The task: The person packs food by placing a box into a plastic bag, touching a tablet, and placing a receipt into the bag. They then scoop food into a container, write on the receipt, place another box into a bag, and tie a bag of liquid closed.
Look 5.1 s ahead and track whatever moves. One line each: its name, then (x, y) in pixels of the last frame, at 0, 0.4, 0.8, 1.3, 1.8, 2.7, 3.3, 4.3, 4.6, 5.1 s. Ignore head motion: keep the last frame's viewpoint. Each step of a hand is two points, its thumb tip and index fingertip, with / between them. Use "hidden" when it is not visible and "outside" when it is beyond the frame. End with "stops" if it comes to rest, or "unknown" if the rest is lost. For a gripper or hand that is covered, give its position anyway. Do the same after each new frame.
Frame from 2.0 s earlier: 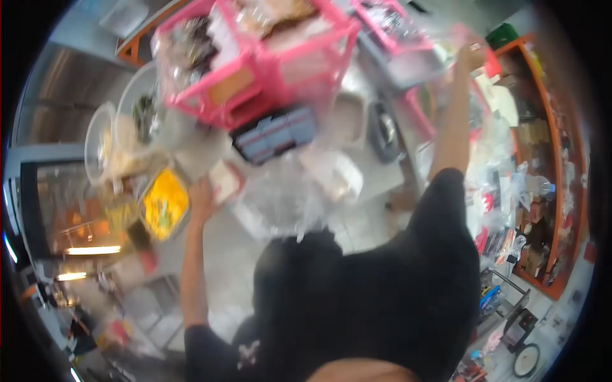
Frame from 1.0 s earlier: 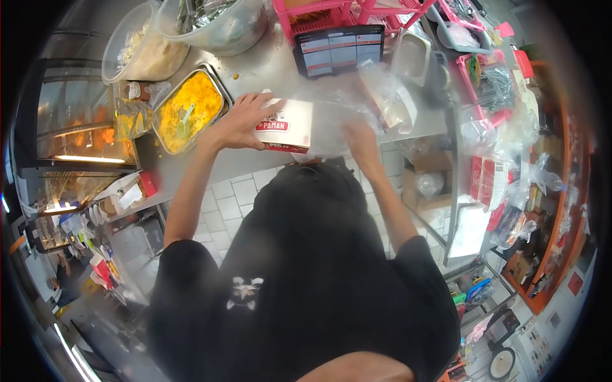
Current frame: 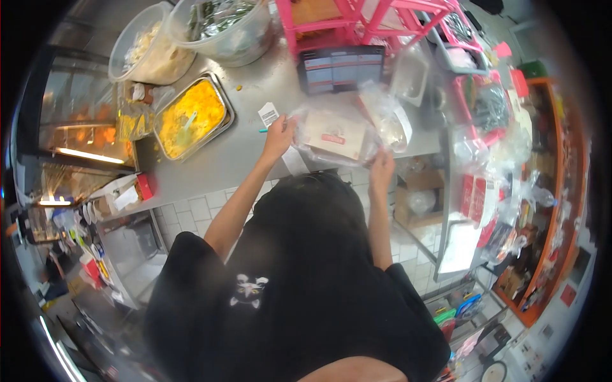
white and red food box: (335, 135) (329, 146) (321, 144) (325, 140) (258, 77) (316, 147) stops
clear plastic carrier bag: (333, 134) (328, 138) (325, 140) (317, 120) (243, 75) (319, 165) stops
left hand: (297, 119)/(293, 127) (304, 117)/(311, 125) (335, 160)/(341, 118) (332, 126)/(333, 113) (236, 76)/(233, 48) (321, 146)/(326, 135) stops
right hand: (377, 148)/(372, 152) (379, 140)/(370, 145) (313, 150)/(327, 147) (315, 97)/(312, 90) (314, 143)/(310, 152) (328, 105)/(322, 82) (334, 109)/(336, 85) (336, 107)/(349, 90) stops

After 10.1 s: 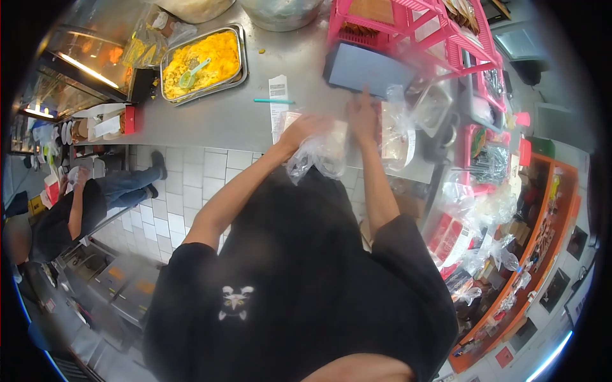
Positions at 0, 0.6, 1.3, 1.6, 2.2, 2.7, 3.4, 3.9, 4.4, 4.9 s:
clear plastic carrier bag: (316, 156) (312, 153) (309, 145) (307, 145) (314, 153) (315, 113) (312, 115) (309, 123) (309, 136) (309, 136)
left hand: (324, 136)/(332, 126) (323, 139)/(331, 128) (317, 140)/(314, 136) (309, 141)/(314, 134) (309, 141)/(317, 135) (318, 130)/(317, 133) (315, 129)/(314, 134) (320, 128)/(317, 128) (284, 91)/(277, 79) (284, 81)/(279, 82)
right hand: (350, 104)/(370, 86) (375, 110)/(375, 110) (427, 96)/(429, 94) (463, 104)/(461, 106) (327, 140)/(326, 134) (324, 138)/(322, 141) (323, 136)/(320, 140) (327, 130)/(329, 129) (419, 138)/(423, 138) (444, 151)/(443, 151)

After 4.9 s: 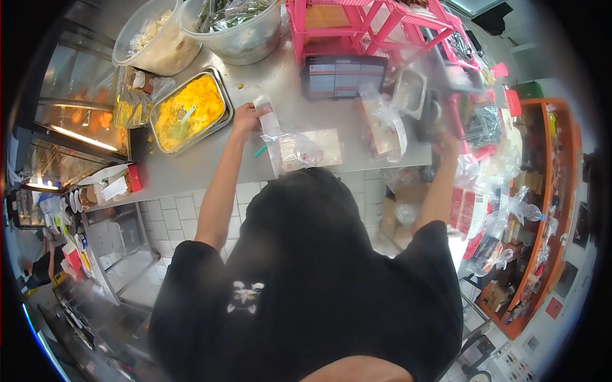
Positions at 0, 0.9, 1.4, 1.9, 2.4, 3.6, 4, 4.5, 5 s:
long paper receipt: (271, 134) (272, 131) (281, 97) (300, 137) (290, 137) (294, 147) (295, 146) stops
left hand: (269, 108)/(265, 111) (288, 103)/(290, 106) (269, 99)/(265, 90) (274, 149)/(278, 144) (272, 147)/(274, 144) (283, 176)/(285, 167) (286, 180)/(292, 171) (287, 179)/(288, 171) (285, 182)/(287, 171)
right hand: (435, 129)/(435, 129) (364, 126)/(371, 86) (318, 95)/(323, 80) (346, 133)/(350, 133) (326, 130)/(329, 127) (439, 139)/(445, 142) (448, 140)/(451, 137) (443, 122)/(442, 121) (413, 146)/(414, 148)

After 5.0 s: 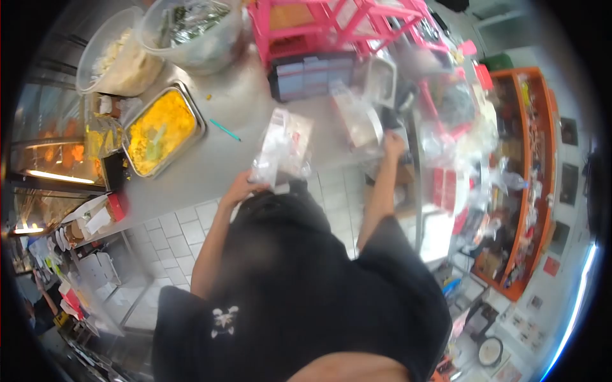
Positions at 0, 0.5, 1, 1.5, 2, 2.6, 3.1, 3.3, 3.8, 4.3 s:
long paper receipt: (272, 146) (272, 146) (273, 148) (272, 147) (273, 133) (278, 129) (276, 130) (276, 130) (277, 129) hidden
left hand: (267, 188)/(267, 177) (272, 183)/(270, 172) (272, 182)/(262, 156) (259, 170)/(256, 156) (293, 161)/(295, 138) (300, 144)/(299, 131) (298, 144)/(297, 131) unknown
right hand: (389, 133)/(390, 135) (283, 176)/(286, 173) (299, 160)/(310, 156) (318, 109)/(327, 93) (303, 91)/(321, 71) (298, 105)/(309, 88) (300, 107)/(318, 89) (298, 108)/(317, 91) (297, 110)/(315, 89) (295, 104)/(315, 83)

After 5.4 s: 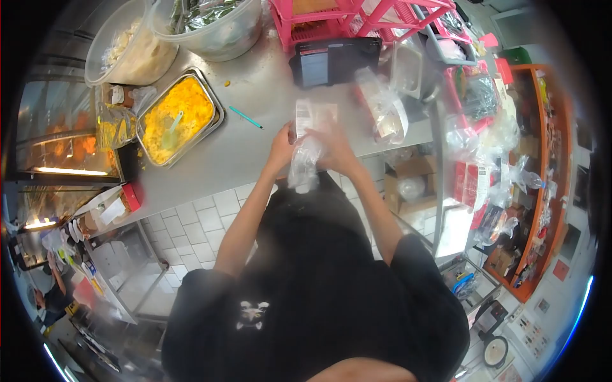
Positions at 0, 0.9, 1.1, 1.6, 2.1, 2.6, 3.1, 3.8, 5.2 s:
white and red food box: (316, 129) (478, 151) (477, 147) (484, 149) (484, 149) (484, 149) (484, 149) (484, 149) hidden
clear plastic carrier bag: (307, 156) (481, 148) (483, 144) (488, 146) (488, 146) (488, 146) (488, 146) (488, 146) hidden
long paper receipt: (302, 122) (477, 145) (477, 144) (484, 146) (484, 146) (484, 146) (484, 146) (484, 146) hidden
bagged food box with receipt: (382, 109) (382, 109) (382, 109) (357, 113) (315, 122) stops
small clear plastic pouch: hidden hidden hidden hidden (402, 32) (399, 33) (447, 29) (421, 146) (329, 158)
left hand: (305, 139)/(291, 123) (365, 157)/(361, 151) (375, 136)/(356, 121) (346, 100)/(342, 98) (308, 168)/(283, 155) (310, 188)/(293, 178) (334, 181)/(323, 166) (382, 181)/(381, 173) (315, 194)/(318, 193)
right hand: (317, 153)/(309, 126) (489, 152)/(483, 151) (498, 150)/(498, 154) (457, 78)/(455, 75) (411, 47)/(408, 45) (403, 49)/(399, 46) (450, 24)/(450, 27) (454, 121)/(440, 120) (331, 174)/(334, 158)

